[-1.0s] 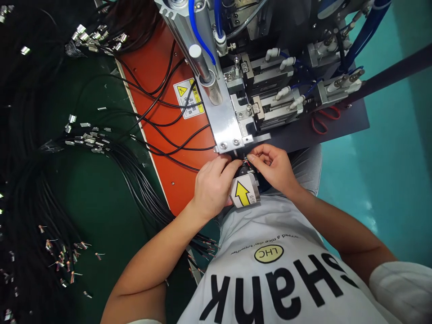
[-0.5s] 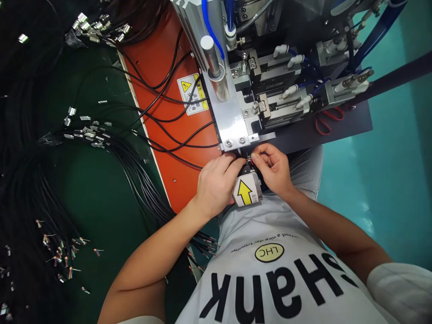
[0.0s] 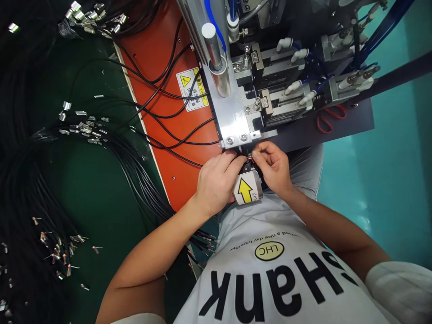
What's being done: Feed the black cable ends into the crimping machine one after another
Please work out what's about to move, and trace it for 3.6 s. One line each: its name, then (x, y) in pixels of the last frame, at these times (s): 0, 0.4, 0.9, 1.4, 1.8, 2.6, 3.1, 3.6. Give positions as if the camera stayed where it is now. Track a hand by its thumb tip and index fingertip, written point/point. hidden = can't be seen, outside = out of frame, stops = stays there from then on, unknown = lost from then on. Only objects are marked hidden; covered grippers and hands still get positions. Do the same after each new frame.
left hand: (240, 169)/(245, 158) (240, 168)/(244, 159) (238, 169)/(245, 160) (234, 170)/(241, 163) (233, 172)/(242, 161) (232, 169)/(240, 162) (214, 186)/(224, 166) (215, 187)/(224, 167)
right hand: (252, 153)/(255, 156) (252, 153)/(255, 156) (253, 151)/(254, 155) (255, 153)/(255, 157) (256, 159)/(254, 164) (259, 157)/(257, 155) (254, 154)/(256, 161) (271, 153)/(262, 160)

